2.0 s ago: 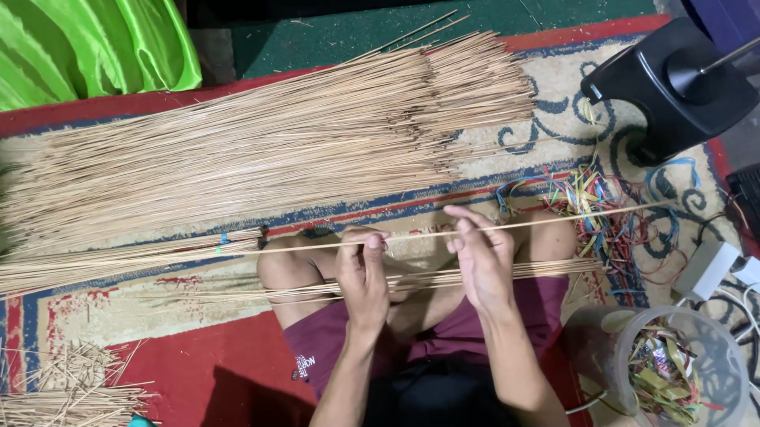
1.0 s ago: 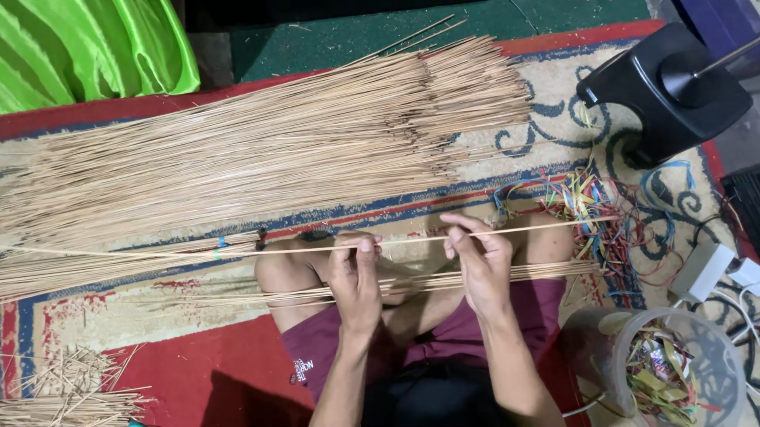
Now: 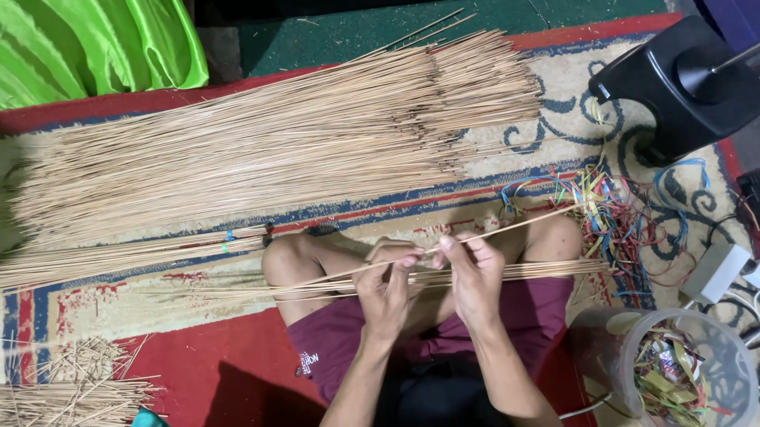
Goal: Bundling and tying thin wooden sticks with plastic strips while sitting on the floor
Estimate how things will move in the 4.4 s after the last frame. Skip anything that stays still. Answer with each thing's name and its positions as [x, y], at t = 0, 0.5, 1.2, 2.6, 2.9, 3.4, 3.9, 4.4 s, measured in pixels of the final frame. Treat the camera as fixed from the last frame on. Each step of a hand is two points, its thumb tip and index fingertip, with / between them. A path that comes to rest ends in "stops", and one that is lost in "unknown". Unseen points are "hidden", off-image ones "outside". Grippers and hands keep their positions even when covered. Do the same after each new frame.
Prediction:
thin wooden stick: [279, 291] [313, 269] [353, 265] [323, 282] [305, 288] [328, 281] [329, 272] [333, 260]
left hand: [410, 250]/[421, 254] [387, 251]/[402, 251] [400, 248]/[416, 252] [393, 248]/[411, 248] [397, 253]/[414, 255] [396, 257]/[415, 257] [390, 257]/[409, 259] [364, 248]/[385, 250]
right hand: [443, 237]/[440, 244] [425, 258]/[423, 240] [446, 236]/[446, 248] [437, 247]/[430, 246] [440, 250]/[437, 255] [441, 254]/[439, 256] [439, 260]/[439, 263] [437, 264]/[434, 267]

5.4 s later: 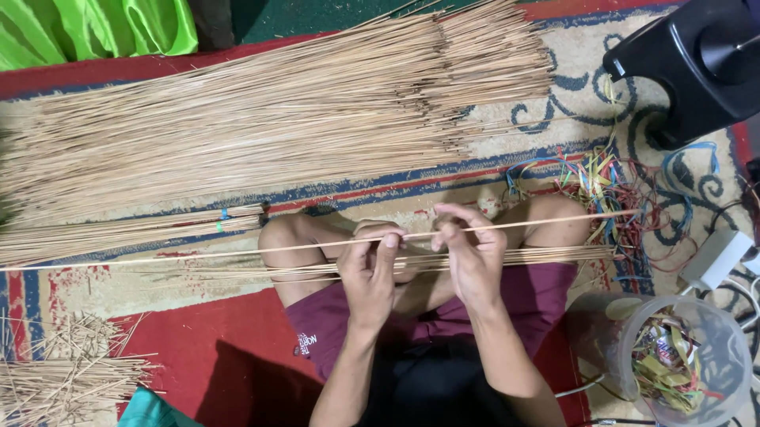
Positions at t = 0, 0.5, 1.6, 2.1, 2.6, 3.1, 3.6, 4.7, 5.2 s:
thin wooden stick: [315, 247] [285, 242] [211, 241] [182, 242] [178, 256] [175, 267] [188, 276] [168, 239] [164, 221]
left hand: [390, 231]/[400, 233] [391, 227]/[402, 229] [373, 226]/[384, 222] [362, 222]/[372, 219] [351, 222]/[365, 216] [361, 225]/[376, 219] [363, 224]/[379, 221] [408, 223]/[402, 217] [390, 218]/[404, 213]
right hand: [443, 223]/[436, 208] [447, 221]/[444, 206] [479, 219]/[455, 221] [474, 221]/[456, 220] [460, 218]/[445, 217] [447, 218]/[431, 230] [463, 208]/[451, 212] [454, 220]/[447, 228] [457, 223]/[442, 242]

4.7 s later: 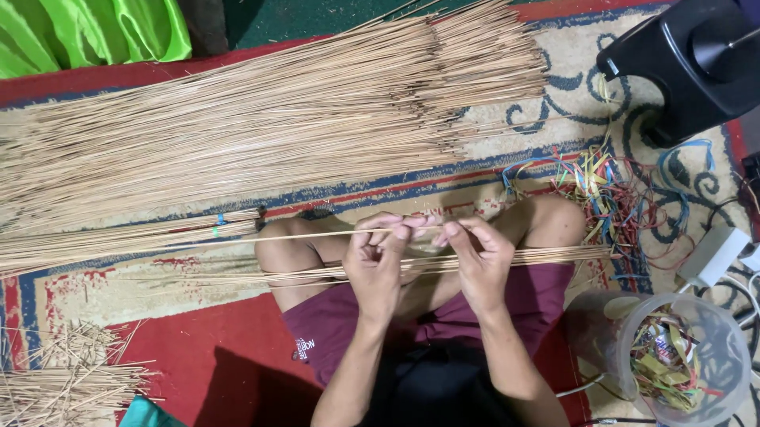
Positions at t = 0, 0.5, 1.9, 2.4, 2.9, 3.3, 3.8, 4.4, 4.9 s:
thin wooden stick: [160, 247] [156, 229] [165, 227] [165, 241] [185, 206] [206, 240] [285, 230] [350, 232] [373, 220]
left hand: [402, 227]/[396, 221] [384, 222]/[397, 217] [427, 238]/[403, 223] [402, 227]/[400, 221] [389, 229]/[392, 234] [378, 222]/[370, 220] [326, 220]/[339, 210] [367, 226]/[380, 227] [295, 230]/[312, 217]
right hand: [447, 223]/[441, 231] [451, 226]/[437, 245] [451, 228]/[437, 247] [451, 230]/[437, 248] [439, 236]/[428, 256] [485, 211]/[473, 216] [533, 190]/[526, 192] [426, 235]/[422, 238] [510, 206]/[493, 209]

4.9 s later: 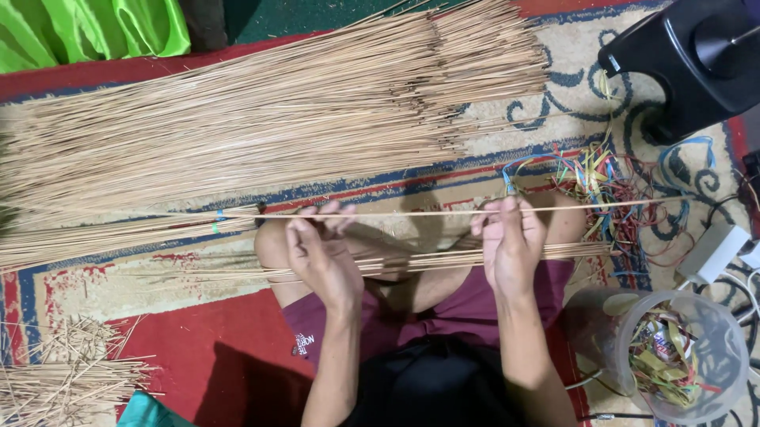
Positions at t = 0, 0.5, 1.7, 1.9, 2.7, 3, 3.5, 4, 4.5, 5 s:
thin wooden stick: [374, 215] [379, 224] [301, 220] [306, 218] [255, 219] [229, 227] [197, 222] [218, 221] hidden hidden
left hand: [296, 224]/[312, 211] [384, 223]/[385, 216] [356, 218]/[367, 214] [356, 218]/[366, 215] [333, 221]/[350, 216] [330, 219]/[346, 214] [378, 223]/[381, 219] [351, 218]/[364, 216] [362, 244]/[351, 202] [392, 269]/[392, 268]
right hand: [511, 200]/[494, 204] [426, 220]/[425, 226] [448, 222]/[439, 216] [451, 222]/[444, 219] [475, 220]/[463, 218] [482, 220]/[472, 214] [469, 221]/[470, 232] [467, 220]/[482, 233] [516, 243]/[554, 258] [556, 262]/[568, 231]

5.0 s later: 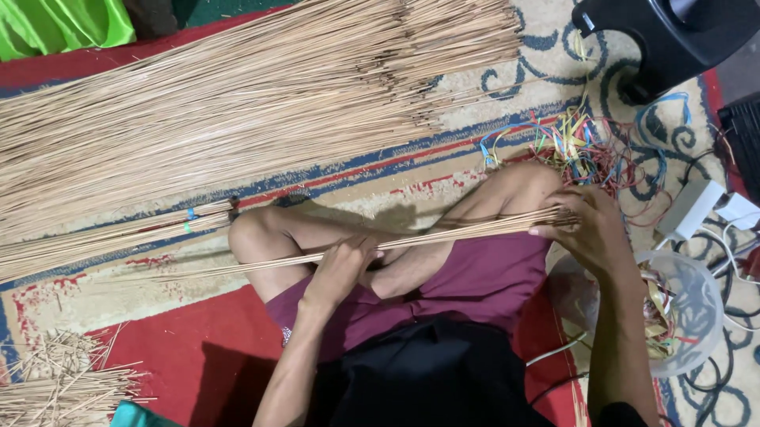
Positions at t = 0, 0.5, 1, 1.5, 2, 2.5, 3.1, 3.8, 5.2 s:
thin wooden stick: hidden hidden hidden hidden [229, 147] [290, 126] [354, 179] [527, 173] [561, 174]
left hand: [372, 253]/[372, 251] [378, 252]/[374, 254] [378, 236]/[375, 227] [304, 173]/[295, 167] [283, 141]/[284, 140] [234, 132]/[249, 128] [306, 186]/[331, 183] [308, 203]/[326, 197] [368, 239]/[368, 222]
right hand: [536, 232]/[546, 199] [517, 229]/[521, 221] [442, 183]/[441, 175] [368, 118]/[366, 104] [377, 119]/[380, 120] [477, 86]/[499, 54] [482, 145]/[468, 145] [466, 168]/[459, 171] [431, 200]/[433, 212]

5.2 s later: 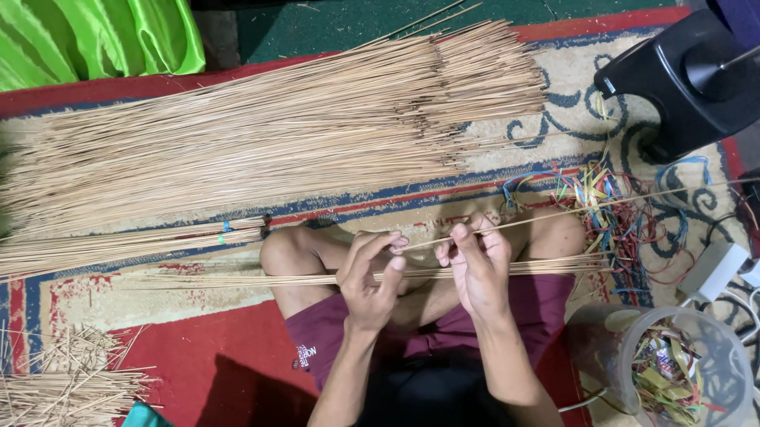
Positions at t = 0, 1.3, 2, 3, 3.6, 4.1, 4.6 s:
thin wooden stick: [582, 210] [597, 220] [584, 214] [588, 256] [587, 258] [600, 246] [599, 226]
left hand: [401, 252]/[402, 238] [393, 252]/[407, 252] [386, 259]/[404, 258] [362, 247]/[369, 246] [346, 248]/[372, 241] [361, 249]/[389, 247] [378, 250]/[402, 251]
right hand: [458, 227]/[458, 238] [451, 234]/[434, 245] [447, 234]/[444, 274] [447, 242]/[435, 244] [438, 247]/[426, 248] [442, 242]/[430, 247] [441, 236]/[429, 244]

